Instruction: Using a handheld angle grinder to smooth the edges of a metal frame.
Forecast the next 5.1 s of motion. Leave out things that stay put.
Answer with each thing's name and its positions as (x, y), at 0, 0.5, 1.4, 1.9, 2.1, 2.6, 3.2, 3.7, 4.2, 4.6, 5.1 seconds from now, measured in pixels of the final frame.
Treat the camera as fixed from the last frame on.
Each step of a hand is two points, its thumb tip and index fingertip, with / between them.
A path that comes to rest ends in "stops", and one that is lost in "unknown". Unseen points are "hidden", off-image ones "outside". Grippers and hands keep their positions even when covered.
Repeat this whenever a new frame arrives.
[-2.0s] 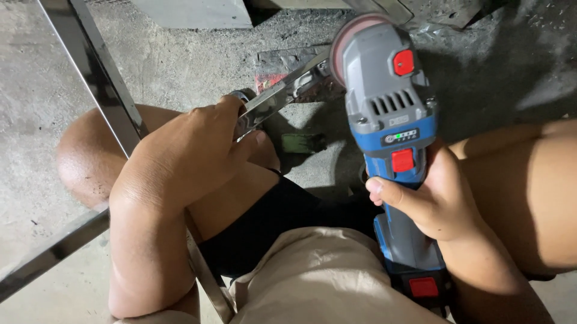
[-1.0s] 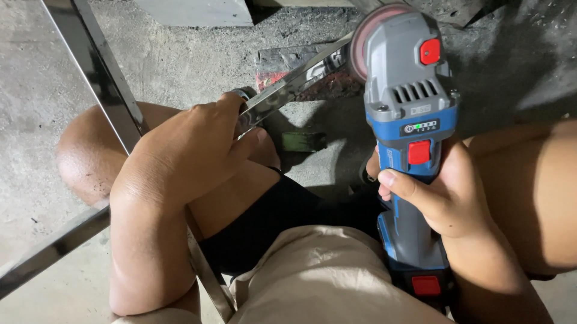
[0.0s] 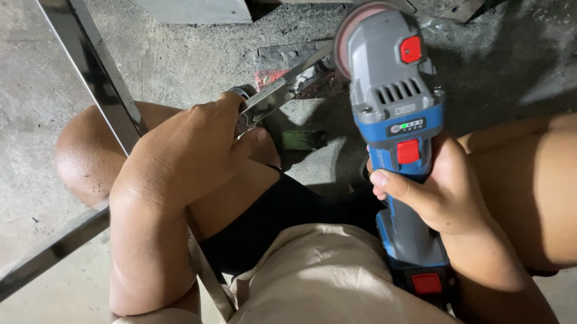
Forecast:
blue and gray cordless angle grinder: (403, 138) (395, 141) (414, 128) (415, 128) (409, 133) (424, 125) (413, 125) (404, 129) (404, 131) (412, 126) (391, 143)
right hand: (381, 182)/(382, 136) (375, 183)/(378, 138) (389, 173)/(384, 132) (390, 173)/(387, 132) (385, 175)/(388, 126) (395, 171)/(394, 127) (389, 171)/(386, 130) (382, 173)/(387, 127) (382, 177)/(388, 128) (389, 170)/(389, 126) (376, 186)/(377, 136)

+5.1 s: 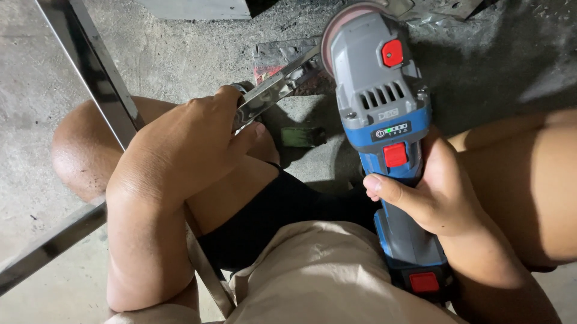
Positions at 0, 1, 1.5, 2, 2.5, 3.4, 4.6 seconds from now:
blue and gray cordless angle grinder: (390, 141) (401, 133) (403, 127) (403, 129) (412, 125) (418, 120) (396, 138)
right hand: (375, 185)/(376, 134) (383, 179)/(383, 130) (383, 173)/(383, 123) (383, 174)/(383, 122) (387, 172)/(390, 119) (392, 167)/(390, 121) (378, 183)/(381, 137)

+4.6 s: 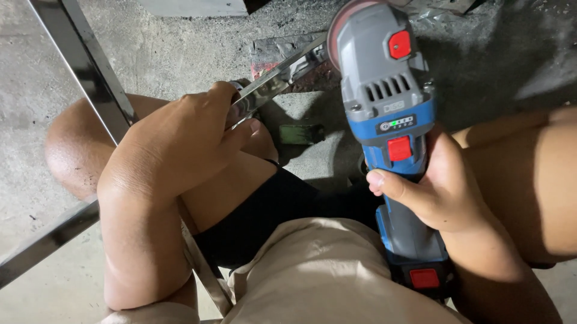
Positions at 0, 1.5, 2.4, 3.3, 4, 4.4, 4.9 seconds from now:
blue and gray cordless angle grinder: (394, 135) (397, 133) (455, 121) (425, 122) (421, 125) (406, 137) (421, 128)
right hand: (376, 181)/(380, 134) (380, 181)/(383, 134) (521, 116)/(422, 100) (469, 117)/(392, 117) (462, 122)/(387, 120) (445, 135)/(379, 121) (463, 124)/(390, 118)

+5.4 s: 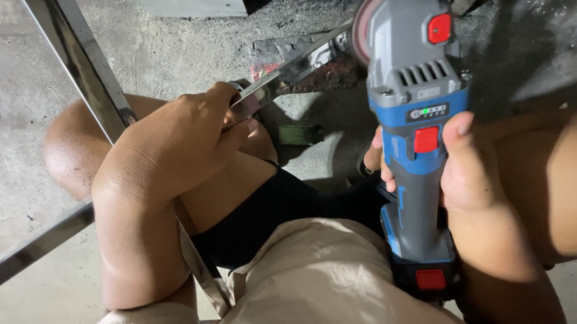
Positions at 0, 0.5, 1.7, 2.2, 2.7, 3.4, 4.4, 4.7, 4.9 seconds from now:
blue and gray cordless angle grinder: (422, 126) (411, 132) (421, 127) (424, 122) (429, 113) (448, 111) (398, 135) (372, 150) (393, 138)
left hand: (241, 127)/(225, 112) (240, 124)/(224, 110) (241, 126)/(224, 114) (242, 125)/(224, 114) (243, 127)/(223, 116) (240, 126)/(219, 116) (244, 120)/(222, 112) (244, 119)/(221, 110) (245, 116)/(221, 107)
right hand: (466, 120)/(389, 117) (455, 129)/(381, 122) (462, 123)/(388, 114) (463, 118)/(392, 116) (479, 108)/(396, 115) (506, 111)/(414, 90) (441, 134)/(374, 115) (413, 146)/(355, 122) (435, 133)/(367, 121)

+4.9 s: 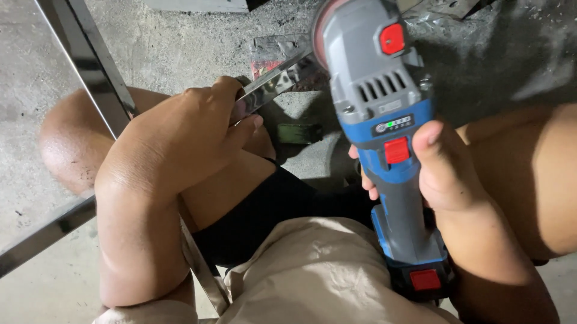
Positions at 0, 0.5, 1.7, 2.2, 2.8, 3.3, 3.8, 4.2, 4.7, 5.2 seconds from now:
blue and gray cordless angle grinder: (391, 137) (366, 159) (379, 153) (402, 140) (402, 145) (374, 159) (390, 143) (372, 156) (392, 137) (386, 141)
right hand: (433, 132)/(366, 120) (404, 156)/(342, 140) (417, 151)/(354, 135) (448, 134)/(371, 118) (442, 143)/(373, 118) (410, 155)/(352, 131) (427, 137)/(366, 130) (409, 153)/(351, 136) (431, 129)/(366, 128) (424, 131)/(363, 130)

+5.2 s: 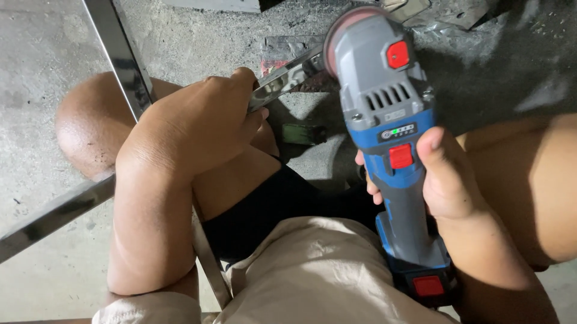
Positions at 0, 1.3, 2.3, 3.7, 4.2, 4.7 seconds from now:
blue and gray cordless angle grinder: (396, 144) (384, 154) (422, 126) (394, 146) (395, 143) (383, 149)
right hand: (436, 136)/(372, 132) (421, 149)/(366, 116) (467, 119)/(391, 127) (424, 144)/(379, 119) (427, 141)/(379, 112) (417, 146)/(379, 111)

